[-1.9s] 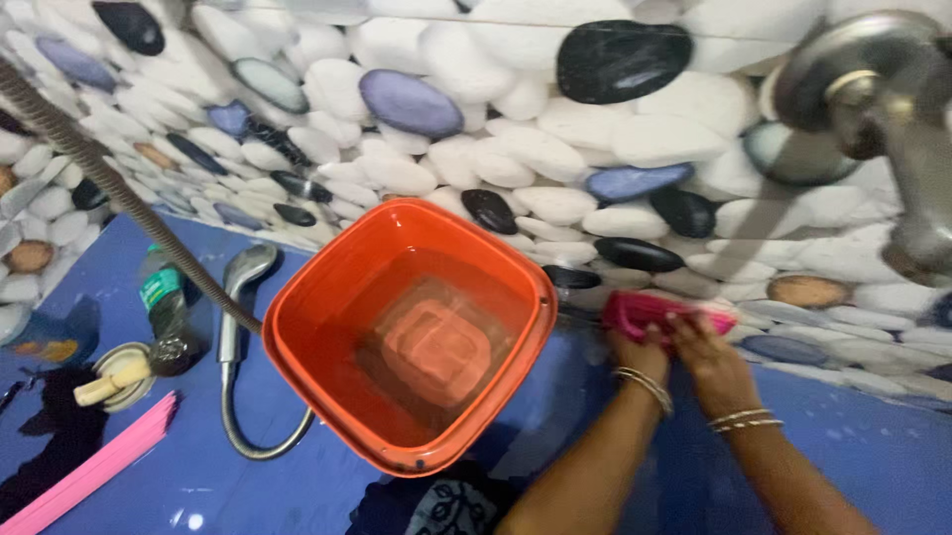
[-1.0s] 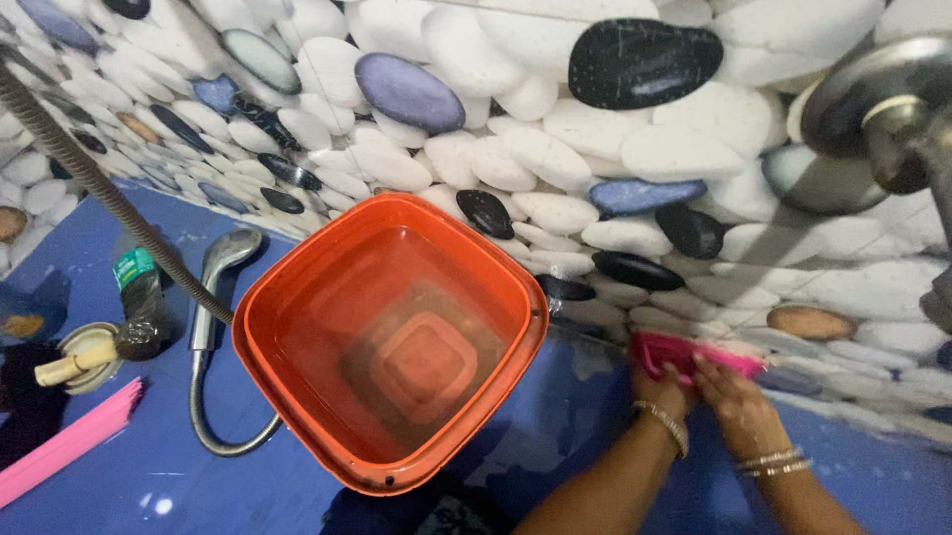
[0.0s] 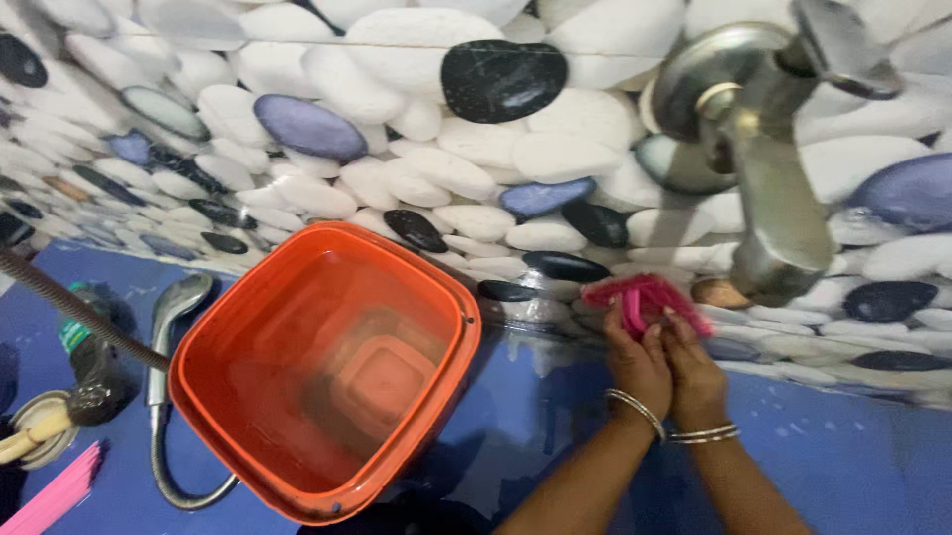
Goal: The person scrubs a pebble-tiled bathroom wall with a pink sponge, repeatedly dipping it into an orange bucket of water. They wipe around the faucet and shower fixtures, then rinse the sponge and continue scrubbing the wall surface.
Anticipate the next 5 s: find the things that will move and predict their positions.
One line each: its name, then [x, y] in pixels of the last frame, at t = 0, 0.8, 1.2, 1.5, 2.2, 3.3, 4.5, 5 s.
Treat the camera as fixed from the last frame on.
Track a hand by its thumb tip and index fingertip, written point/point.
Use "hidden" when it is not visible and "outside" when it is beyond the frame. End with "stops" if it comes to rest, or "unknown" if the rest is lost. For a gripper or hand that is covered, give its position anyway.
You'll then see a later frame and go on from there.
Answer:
pink scrubbing sponge with handle: [646, 303] [664, 310] [768, 317] [728, 376] [744, 371] outside outside outside
left hand: [654, 328]/[614, 302] [654, 347]/[680, 328] [758, 373]/[797, 349] [728, 414]/[753, 407] [749, 407]/[780, 394] outside outside outside
right hand: [664, 350]/[664, 323] [771, 349]/[720, 329] [794, 361]/[783, 350] [754, 401]/[736, 382] [817, 394]/[800, 381] outside outside outside

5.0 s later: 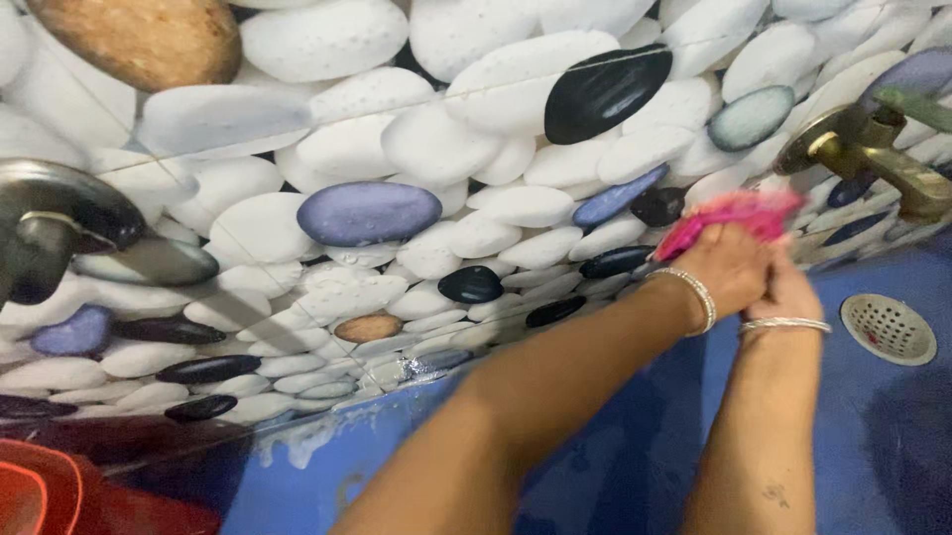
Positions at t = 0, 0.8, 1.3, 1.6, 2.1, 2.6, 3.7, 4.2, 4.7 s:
pink scrubbing sponge with handle: [729, 223] [628, 278] [669, 274] [648, 305] [648, 292] [653, 296] [716, 254] [747, 239] [735, 255]
left hand: [760, 273]/[759, 251] [638, 321]/[656, 293] [685, 321]/[682, 313] [674, 344]/[670, 335] [682, 333]/[678, 323] [682, 335]/[676, 324] [705, 315]/[717, 289] [739, 295]/[755, 263] [735, 303]/[745, 284]
right hand: [772, 232]/[750, 225] [657, 283]/[655, 265] [711, 292]/[686, 282] [700, 296]/[676, 292] [690, 295]/[670, 293] [686, 303]/[668, 304] [758, 270]/[731, 271] [789, 263]/[769, 246] [759, 275]/[749, 263]

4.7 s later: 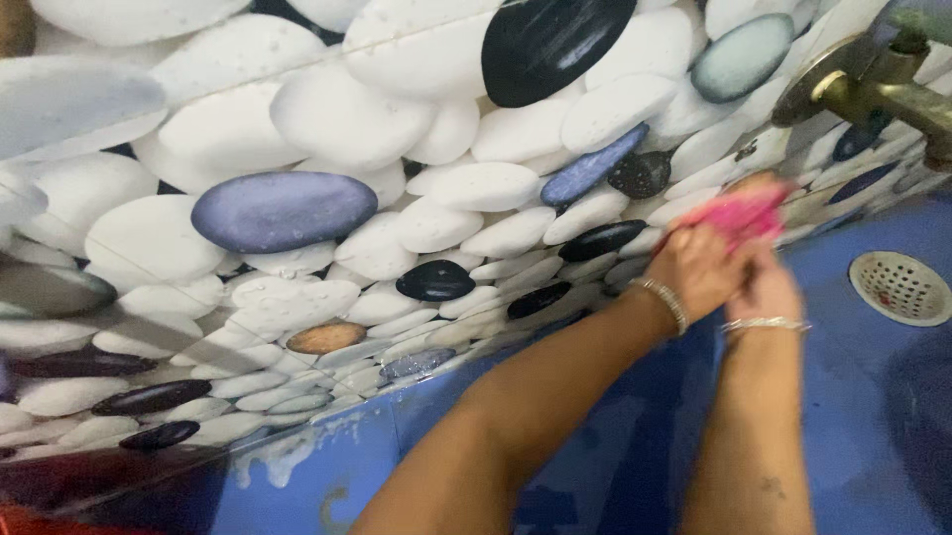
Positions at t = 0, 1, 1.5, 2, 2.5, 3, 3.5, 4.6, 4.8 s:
pink scrubbing sponge with handle: [729, 217] [717, 239] [748, 221] [738, 212] [698, 244] [607, 296] [577, 281] [576, 226] [590, 204]
left hand: [732, 268]/[742, 247] [717, 293]/[736, 265] [750, 270]/[778, 238] [737, 273]/[766, 238] [705, 295]/[726, 269] [597, 342]/[611, 321] [561, 334]/[590, 306] [557, 314]/[581, 271] [571, 300]/[596, 255]
right hand: [756, 235]/[745, 224] [744, 254]/[731, 254] [771, 236]/[758, 236] [784, 227]/[766, 225] [735, 249]/[724, 247] [630, 279]/[623, 279] [605, 270]/[587, 268] [632, 246]/[614, 228] [638, 224]/[628, 216]

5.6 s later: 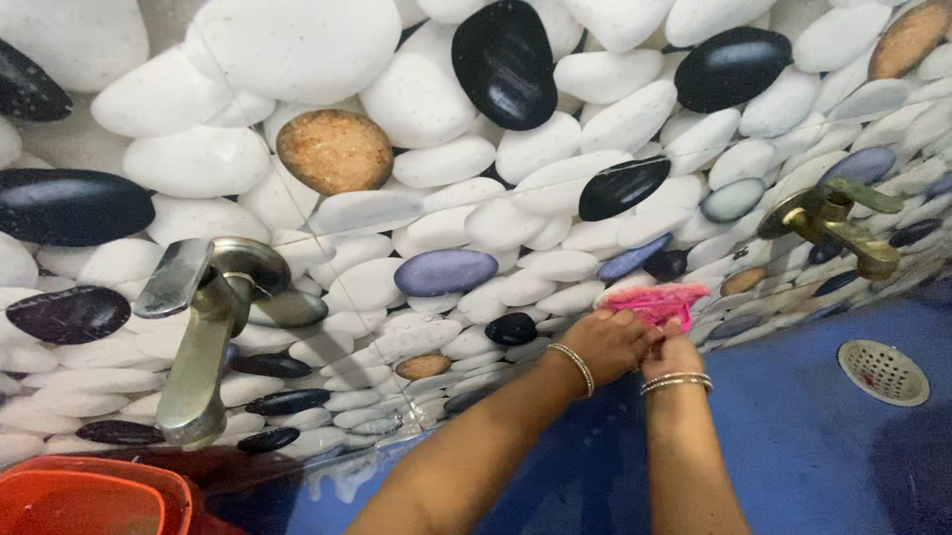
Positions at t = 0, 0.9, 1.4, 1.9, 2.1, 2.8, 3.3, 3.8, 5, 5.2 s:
pink scrubbing sponge with handle: [652, 306] outside [667, 60] outside [699, 88] outside [770, 77] outside outside hidden
left hand: [647, 348]/[667, 324] [663, 96]/[727, 34] [606, 140]/[677, 96] unknown
right hand: [653, 289]/[641, 290] [765, 15]/[739, 38] [700, 72]/[682, 84] [691, 68]/[744, 15] [641, 188]/[688, 146] [624, 148]/[697, 70] [642, 184]/[715, 120] [603, 17]/outside outside unknown

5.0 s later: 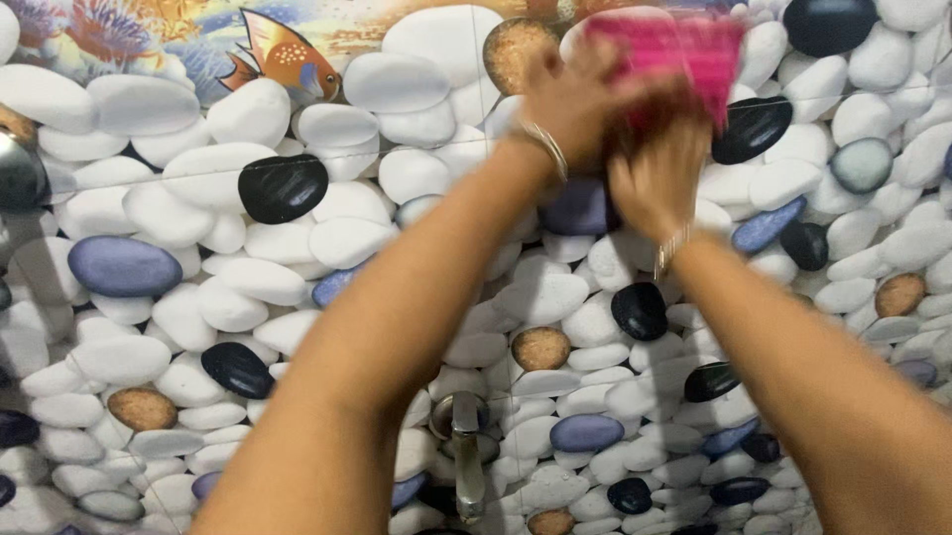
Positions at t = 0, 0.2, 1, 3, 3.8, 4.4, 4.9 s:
pink scrubbing sponge with handle: [662, 71] [511, 6] [725, 68] [512, 27] [514, 26] [528, 52] outside
right hand: [610, 157]/[654, 103] [503, 80]/[535, 15] [682, 163]/[707, 125] [514, 112]/[538, 13] [515, 147]/[537, 61] [514, 171]/[539, 102] [544, 56]/outside

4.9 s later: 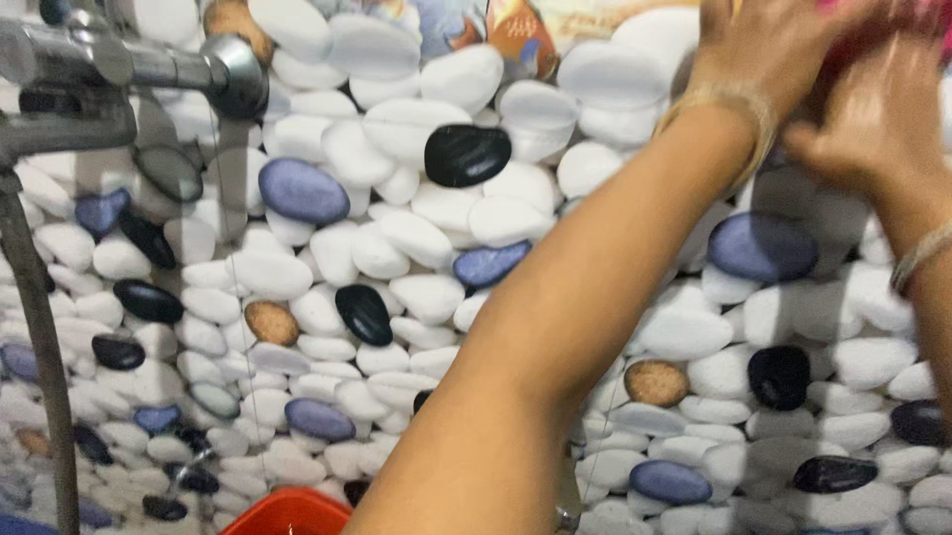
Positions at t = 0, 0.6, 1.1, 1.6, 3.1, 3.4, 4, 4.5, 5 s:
pink scrubbing sponge with handle: [878, 18] outside [924, 299] [704, 224] [551, 314] [443, 161] [336, 308] [361, 357] [359, 343]
right hand: [777, 134]/[828, 56] [749, 103]/[804, 51] [817, 383]/[843, 313] [670, 342]/[698, 262] [531, 389]/[536, 327] [434, 260]/[453, 213] [339, 404]/[356, 360] [361, 448]/[367, 376] [352, 422]/[365, 354]

